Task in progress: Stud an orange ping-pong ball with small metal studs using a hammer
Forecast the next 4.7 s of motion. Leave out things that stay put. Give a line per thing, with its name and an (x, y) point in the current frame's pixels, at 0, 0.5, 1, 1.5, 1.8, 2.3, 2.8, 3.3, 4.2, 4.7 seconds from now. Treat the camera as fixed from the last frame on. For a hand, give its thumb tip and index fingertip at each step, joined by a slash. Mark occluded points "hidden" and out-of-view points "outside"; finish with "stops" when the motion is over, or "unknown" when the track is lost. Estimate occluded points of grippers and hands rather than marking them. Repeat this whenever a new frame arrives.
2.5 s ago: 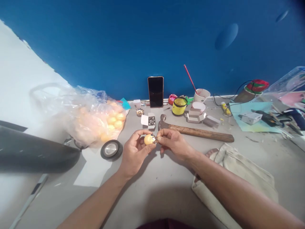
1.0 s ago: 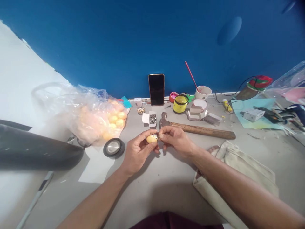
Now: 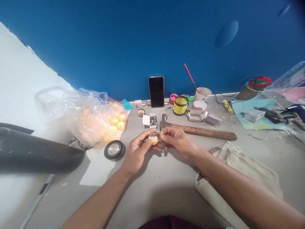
left hand: (153, 139)/(155, 130) (156, 141)/(154, 132) (158, 144)/(155, 133) (157, 144)/(156, 134) (158, 143)/(156, 134) (157, 144)/(156, 135) (157, 144)/(156, 135) (155, 145)/(156, 136) (160, 146)/(156, 134) (156, 142)/(157, 135)
right hand: (159, 136)/(161, 140) (159, 137)/(161, 140) (157, 140)/(160, 141) (158, 139)/(161, 141) (157, 140)/(159, 142) (157, 140)/(160, 142) (157, 141)/(160, 144) (156, 144)/(159, 145) (156, 142)/(162, 144) (156, 141)/(162, 145)

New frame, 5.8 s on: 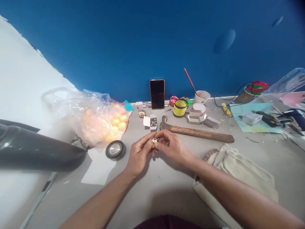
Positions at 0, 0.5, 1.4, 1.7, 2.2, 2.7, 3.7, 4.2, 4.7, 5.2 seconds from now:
studded orange ping-pong ball: (154, 141) (154, 141) (148, 139) (147, 140) (148, 142) (148, 140) (149, 142) (148, 139) (149, 141) (148, 142)
wooden-handled claw hammer: (195, 133) (195, 133) (197, 134) (195, 134) (191, 139) (189, 138) (193, 139) (189, 137) (189, 138) (191, 138)
right hand: (155, 145)/(155, 143) (158, 141)/(157, 142) (173, 128)/(176, 128) (169, 130)/(176, 130) (165, 138)/(169, 136) (167, 136)/(168, 132) (167, 137)/(168, 133) (168, 134)/(169, 132) (168, 136)/(168, 132) (166, 138)/(167, 134)

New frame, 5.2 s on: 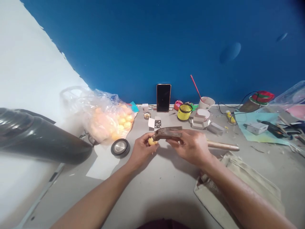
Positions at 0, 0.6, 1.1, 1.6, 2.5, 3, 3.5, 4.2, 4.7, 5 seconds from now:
wooden-handled claw hammer: (195, 141) (193, 141) (194, 141) (192, 141) (193, 141) (204, 137) (203, 141) stops
right hand: (171, 138)/(172, 135) (170, 137)/(172, 136) (170, 138)/(171, 136) (170, 138)/(172, 136) (171, 138)/(171, 137) (178, 130)/(177, 127) (177, 127)/(176, 129) (159, 122)/(158, 122) stops

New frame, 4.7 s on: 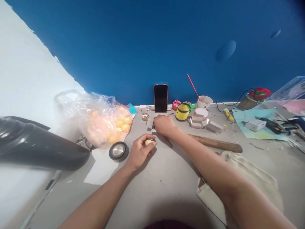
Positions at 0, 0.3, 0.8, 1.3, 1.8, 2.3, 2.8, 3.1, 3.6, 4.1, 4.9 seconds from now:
studded orange ping-pong ball: (149, 142) (149, 142) (150, 141) (149, 139) (154, 141) (154, 141) (155, 142) (156, 143) (156, 144) stops
left hand: (156, 142)/(154, 140) (156, 141)/(154, 140) (157, 142)/(155, 140) (156, 141)/(153, 134) (159, 144)/(157, 135) (159, 145)/(157, 136) (160, 145)/(158, 136) (159, 146)/(159, 138) (159, 147)/(159, 140) (159, 148)/(159, 141) (160, 148)/(158, 142)
right hand: (157, 124)/(157, 122) (156, 124)/(156, 122) (154, 121)/(157, 120) (154, 117)/(159, 122) (168, 131)/(167, 136) (166, 134)/(165, 137) (164, 141)/(164, 141) (162, 142)/(163, 144) (161, 143)/(163, 146) (161, 143)/(163, 146) (160, 146)/(162, 147)

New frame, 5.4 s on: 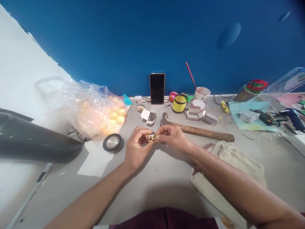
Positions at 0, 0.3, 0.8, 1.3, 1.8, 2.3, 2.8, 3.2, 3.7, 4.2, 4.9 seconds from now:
studded orange ping-pong ball: (151, 137) (152, 137) (153, 136) (152, 136) (154, 137) (154, 137) (150, 135) (145, 132) (146, 134) stops
wooden-handled claw hammer: (195, 131) (195, 131) (195, 131) (195, 131) (195, 131) (195, 131) (195, 131) (196, 131) (194, 131) (189, 134) (189, 132)
left hand: (156, 139)/(152, 134) (159, 141)/(152, 134) (160, 143)/(153, 133) (156, 138)/(155, 127) (155, 139)/(154, 124) (153, 137)/(153, 123) (154, 136)/(152, 124) (153, 135)/(150, 127) (153, 137)/(151, 130) (154, 137)/(153, 132) (155, 137)/(154, 133)
right hand: (157, 139)/(158, 139) (157, 137)/(160, 136) (157, 138)/(161, 137) (157, 138)/(156, 132) (154, 142)/(153, 140) (154, 142)/(149, 138) (158, 140)/(150, 133) (171, 129)/(172, 125) (165, 128)/(172, 125) (162, 134)/(165, 131) (164, 130)/(165, 127)

